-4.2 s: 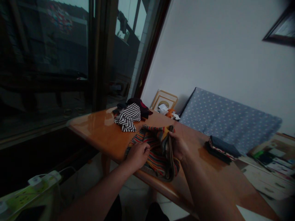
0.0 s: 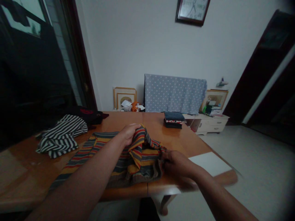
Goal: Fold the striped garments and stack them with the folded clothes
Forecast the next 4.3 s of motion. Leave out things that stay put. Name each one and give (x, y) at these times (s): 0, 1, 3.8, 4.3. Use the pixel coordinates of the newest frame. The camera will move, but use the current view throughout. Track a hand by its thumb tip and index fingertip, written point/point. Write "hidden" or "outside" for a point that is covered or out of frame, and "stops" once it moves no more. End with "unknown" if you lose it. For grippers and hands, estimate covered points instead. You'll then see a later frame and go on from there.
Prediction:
multicolored striped sweater: (125, 158) (123, 158) (135, 161) (134, 158)
left hand: (142, 128)/(142, 128) (155, 137)/(154, 139) (139, 161)/(137, 153) (115, 145)/(114, 140)
right hand: (169, 167)/(162, 166) (171, 148)/(167, 146) (178, 143)/(179, 143) (166, 155)/(168, 146)

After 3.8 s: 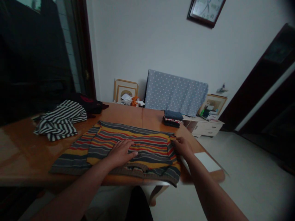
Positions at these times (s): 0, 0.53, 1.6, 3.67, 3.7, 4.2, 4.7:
multicolored striped sweater: (133, 152) (131, 150) (128, 149) (129, 147) (129, 148) (131, 152) (133, 151)
left hand: (137, 153)/(136, 145) (115, 135)/(113, 131) (171, 156)/(171, 142) (178, 152)/(179, 149) (180, 157)/(180, 153) (141, 137)/(142, 137) (133, 157)/(133, 146)
right hand: (175, 141)/(176, 141) (163, 150)/(165, 142) (169, 145)/(169, 141) (177, 131)/(171, 131) (178, 131)/(172, 131) (168, 136)/(170, 135) (172, 134)/(172, 135)

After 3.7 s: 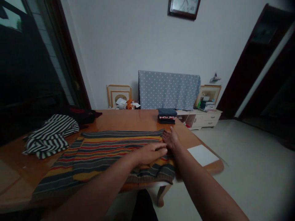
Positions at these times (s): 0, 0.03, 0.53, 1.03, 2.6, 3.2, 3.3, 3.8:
multicolored striped sweater: (121, 153) (121, 154) (125, 158) (127, 156) (130, 153) (125, 149) (124, 150) (121, 152)
left hand: (167, 151)/(170, 147) (170, 156)/(172, 151) (131, 141)/(133, 141) (126, 163)/(127, 151) (93, 132)/(92, 131) (96, 145)/(96, 140) (95, 151)/(97, 145) (77, 171)/(84, 161)
right hand: (170, 128)/(165, 129) (171, 128)/(166, 129) (162, 134)/(164, 133) (166, 132)/(166, 133) (162, 127)/(163, 125) (164, 140)/(163, 138) (164, 147)/(163, 143) (168, 156)/(167, 151)

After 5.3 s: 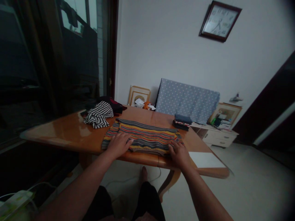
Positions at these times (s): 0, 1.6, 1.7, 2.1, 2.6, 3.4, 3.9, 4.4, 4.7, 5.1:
multicolored striped sweater: (147, 137) (147, 141) (146, 142) (147, 144) (146, 145) (146, 143) (144, 139) stops
left hand: (132, 142)/(131, 139) (130, 130)/(127, 128) (129, 127)/(128, 127) (131, 127)/(129, 123) (129, 127)/(123, 122) (118, 124)/(114, 121) (105, 142)/(99, 144) (104, 144)/(102, 139) (106, 146)/(107, 142) (107, 146)/(106, 142)
right hand: (171, 147)/(171, 144) (171, 138)/(173, 138) unknown

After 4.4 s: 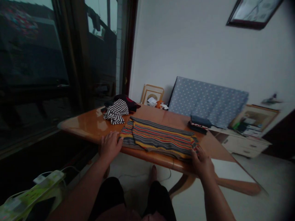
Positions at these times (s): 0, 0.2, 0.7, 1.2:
right hand: (193, 152)/(196, 148) (191, 157)/(192, 153) (206, 159)/(204, 154) (217, 161)/(214, 158)

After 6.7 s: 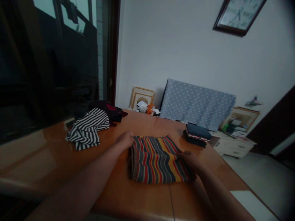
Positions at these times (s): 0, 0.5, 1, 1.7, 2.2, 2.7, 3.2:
left hand: (134, 139)/(133, 140) (148, 140)/(148, 143) (153, 142)/(150, 138) (144, 133)/(145, 134) (140, 148)/(144, 147) (140, 149)/(144, 149) (142, 151)/(144, 149)
right hand: (179, 155)/(180, 160) (177, 143)/(175, 145) (178, 141)/(177, 140) (188, 140)/(185, 141) (154, 154)/(151, 154) (138, 180)/(135, 180) (138, 170)/(139, 160)

